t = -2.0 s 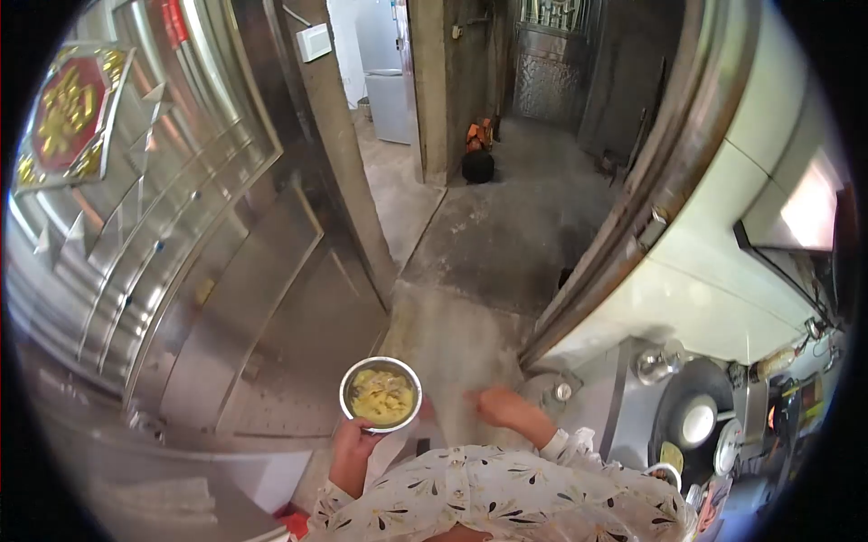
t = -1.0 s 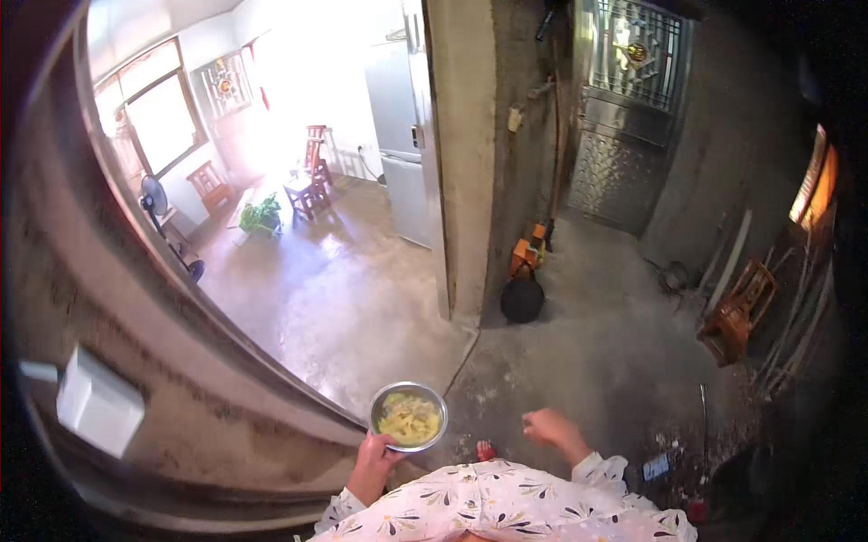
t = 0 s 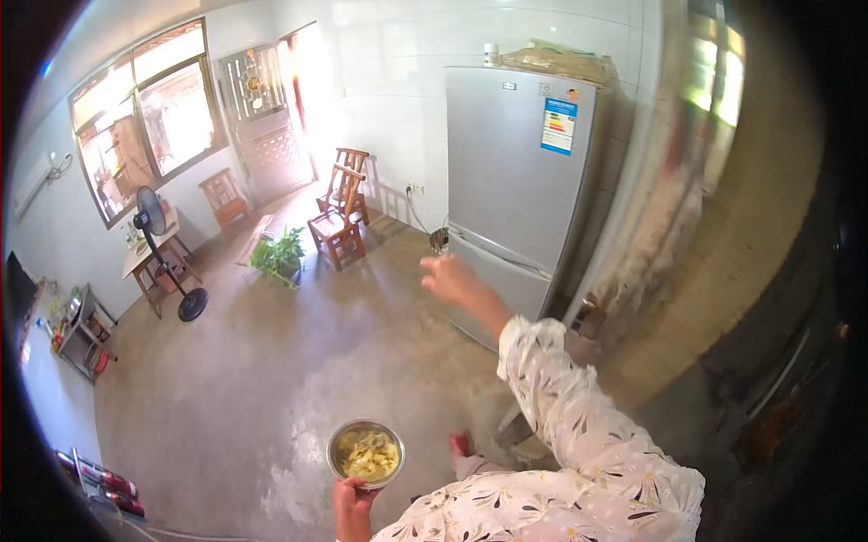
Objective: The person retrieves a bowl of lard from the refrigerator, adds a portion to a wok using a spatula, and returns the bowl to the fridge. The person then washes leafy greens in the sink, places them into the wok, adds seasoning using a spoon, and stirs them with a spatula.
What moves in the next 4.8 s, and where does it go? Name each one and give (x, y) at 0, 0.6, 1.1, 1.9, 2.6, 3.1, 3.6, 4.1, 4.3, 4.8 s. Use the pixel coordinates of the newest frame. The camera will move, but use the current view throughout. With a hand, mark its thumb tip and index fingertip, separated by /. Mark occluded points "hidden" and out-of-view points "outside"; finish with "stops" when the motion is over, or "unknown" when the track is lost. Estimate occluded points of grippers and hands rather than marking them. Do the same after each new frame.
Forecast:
steel bowl of lard: (366, 454) (319, 344) (331, 247) (400, 198) (478, 168) (476, 168) (483, 145) stops
silver upper refrigerator door: (513, 165) (513, 165) (501, 153) (530, 163) (609, 254) (594, 244) (589, 231) (577, 212) (567, 201) (531, 169)
left hand: (363, 483)/(349, 460) (326, 385)/(320, 372) (326, 289)/(328, 272) (391, 223)/(400, 220) (474, 184)/(479, 184) (467, 183)/(476, 184) (478, 158)/(483, 159) (486, 157)/(486, 156) (483, 176)/(485, 178) (413, 168)/(435, 149)
right hand: (426, 281)/(425, 263) (477, 77)/(484, 57) (470, 74)/(493, 65) (424, 66)/(462, 47) (503, 151)/(558, 187) (482, 138)/(532, 149) (483, 133)/(528, 128) (475, 128)/(510, 112) (462, 123)/(493, 102) (421, 101)/(440, 79)

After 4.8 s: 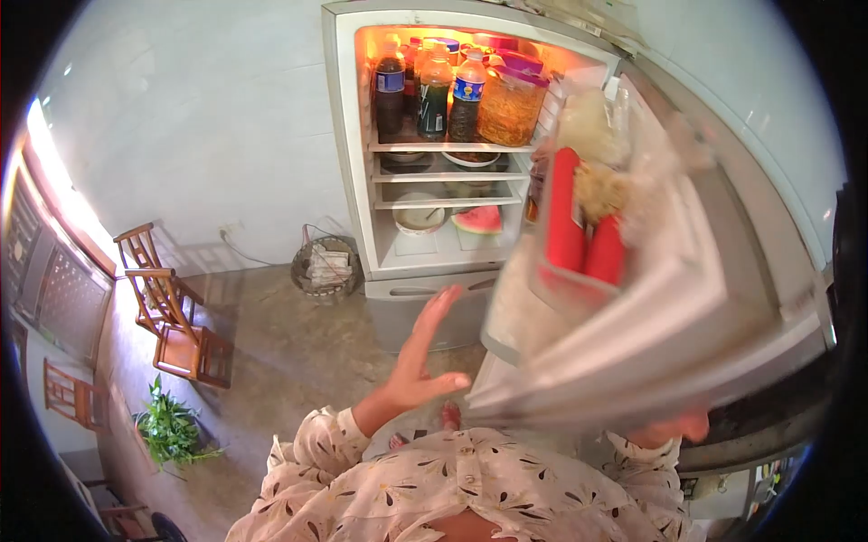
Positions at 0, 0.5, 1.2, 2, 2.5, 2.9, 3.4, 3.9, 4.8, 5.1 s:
silver upper refrigerator door: (637, 257) (455, 169) (404, 107) hidden hidden hidden hidden hidden hidden hidden
left hand: (470, 378)/(448, 292) (388, 240)/(350, 206) (311, 282)/(308, 269) (500, 346)/(499, 343) (577, 316)/(581, 316) (624, 326)/(626, 324) (704, 392)/(700, 392) (729, 454)/(725, 456) (739, 523)/(735, 523) (741, 518)/(738, 518)
right hand: (694, 399)/(743, 319) (519, 397)/(521, 393) (511, 453)/(509, 456) (538, 458)/(534, 462) (615, 463)/(610, 461) (572, 474)/(564, 474) (695, 482)/(689, 482) (682, 529)/(679, 527) unknown

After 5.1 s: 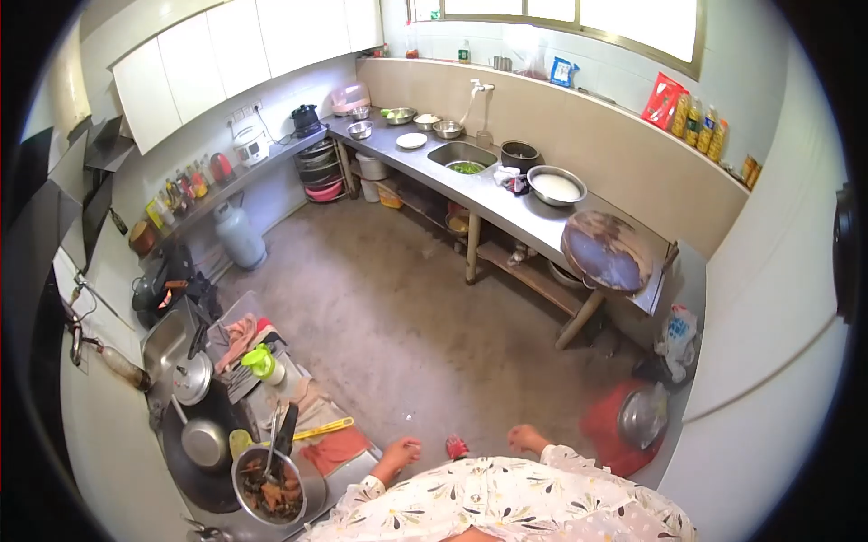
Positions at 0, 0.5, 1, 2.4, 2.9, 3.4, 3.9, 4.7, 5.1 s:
metal spatula with dark handle: hidden hidden (190, 249) (190, 249) (188, 240) (179, 239) (170, 243) (175, 246) (168, 243)
left hand: (421, 448)/(421, 443) (420, 298)/(421, 299) (362, 232)/(362, 236) (298, 208)/(300, 211) (269, 208)/(270, 211) (301, 184)/(304, 185) (293, 176)/(295, 177) (292, 176)/(294, 177) (299, 177)/(302, 179)
right hand: (514, 436)/(513, 438) (536, 331)/(539, 332) (439, 194)/(440, 195) (196, 179)/(189, 182) (188, 188)/(185, 188) (172, 185)/(172, 186) (164, 188)/(165, 190) (170, 190)/(172, 191) (163, 189)/(164, 191)

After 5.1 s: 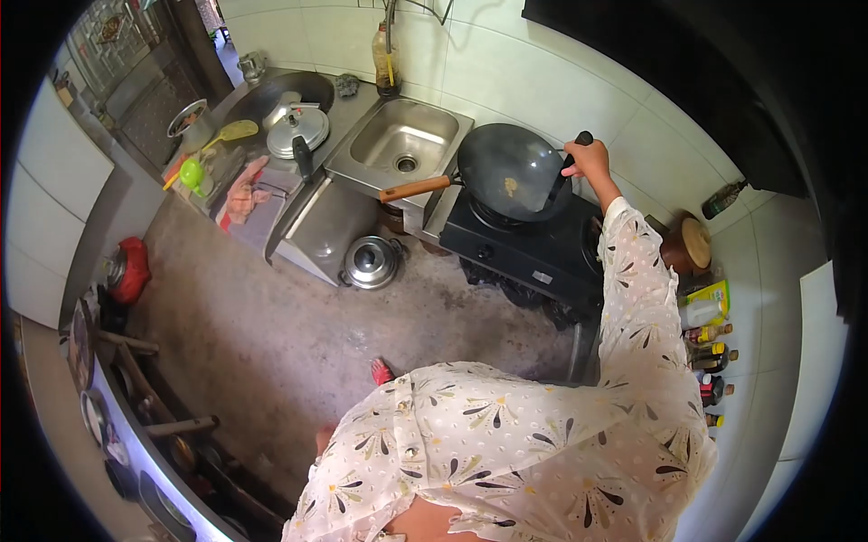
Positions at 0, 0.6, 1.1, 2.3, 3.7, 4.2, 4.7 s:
metal spatula with dark handle: (560, 176) (542, 147) (539, 173) (540, 180) stops
small piece of lard: (511, 187) (503, 162) (505, 166) (508, 179) (523, 190) (515, 180) (515, 180)
right hand: (566, 148)/(568, 153) (558, 133)/(557, 134) (551, 160)/(550, 161) (551, 169)/(549, 172) (552, 167)/(554, 174) (550, 157)/(551, 162) (550, 170)/(551, 174)

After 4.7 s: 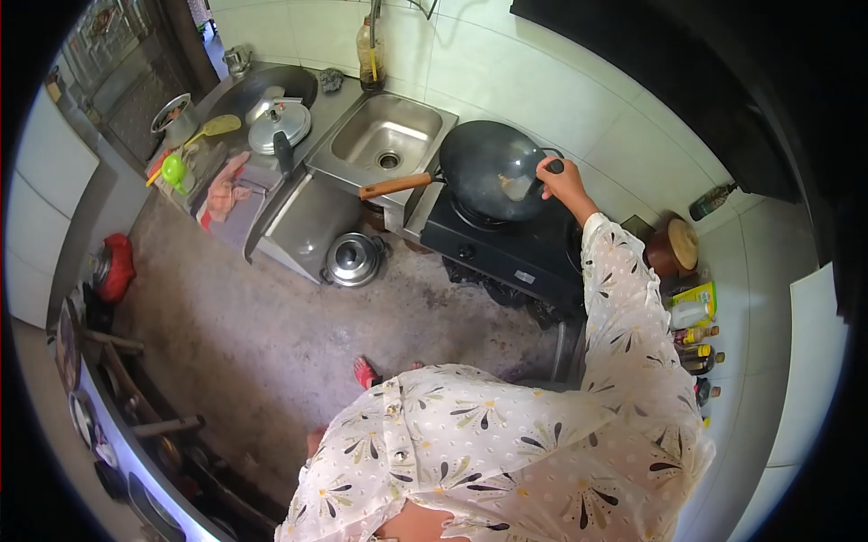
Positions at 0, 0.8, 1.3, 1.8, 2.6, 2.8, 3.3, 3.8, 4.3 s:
metal spatula with dark handle: (534, 179) (535, 174) (531, 162) (544, 195) (532, 163) (522, 153) (535, 181) (537, 181) (541, 190)
small piece of lard: (503, 180) (508, 174) (502, 171) (503, 173) (504, 175) (491, 162) hidden hidden hidden
left hand: (330, 426)/(330, 428) (329, 429)/(331, 429) (330, 425)/(329, 424) (328, 416)/(327, 417) (329, 420)/(329, 419) (327, 422)/(327, 421) (330, 421)/(325, 420) (328, 410)/(326, 411) (329, 417)/(329, 418)
right hand: (539, 171)/(540, 174) (539, 171)/(539, 173) (536, 165)/(536, 164) (555, 201)/(555, 201) (535, 152)/(535, 154) (530, 151)/(529, 150) (544, 188)/(543, 186) (546, 184)/(546, 183) (546, 196)/(547, 194)

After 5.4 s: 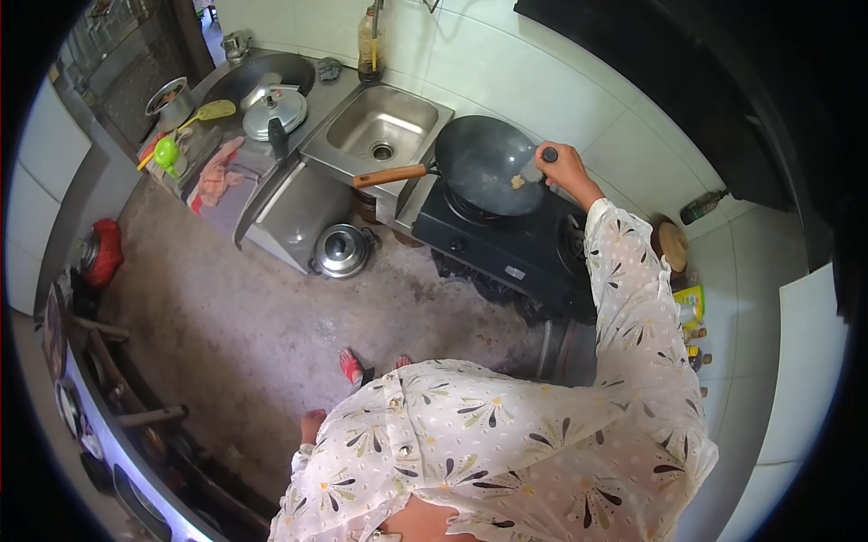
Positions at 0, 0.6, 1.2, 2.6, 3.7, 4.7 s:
metal spatula with dark handle: (538, 165) (532, 172) (536, 174) (501, 157) (175, 411) (148, 408)
small piece of lard: (518, 180) (517, 172) (514, 175) (443, 106) (163, 433) hidden
left hand: (323, 413)/(323, 412) (327, 412)/(325, 412) (325, 411)/(326, 412) (318, 425)/(320, 423) (356, 500)/(355, 498) (311, 492)/(312, 489)
right hand: (540, 161)/(541, 163) (531, 170)/(532, 171) (537, 170)/(538, 172) (520, 191)/(523, 187) (186, 404)/(184, 401) (154, 405)/(151, 404)

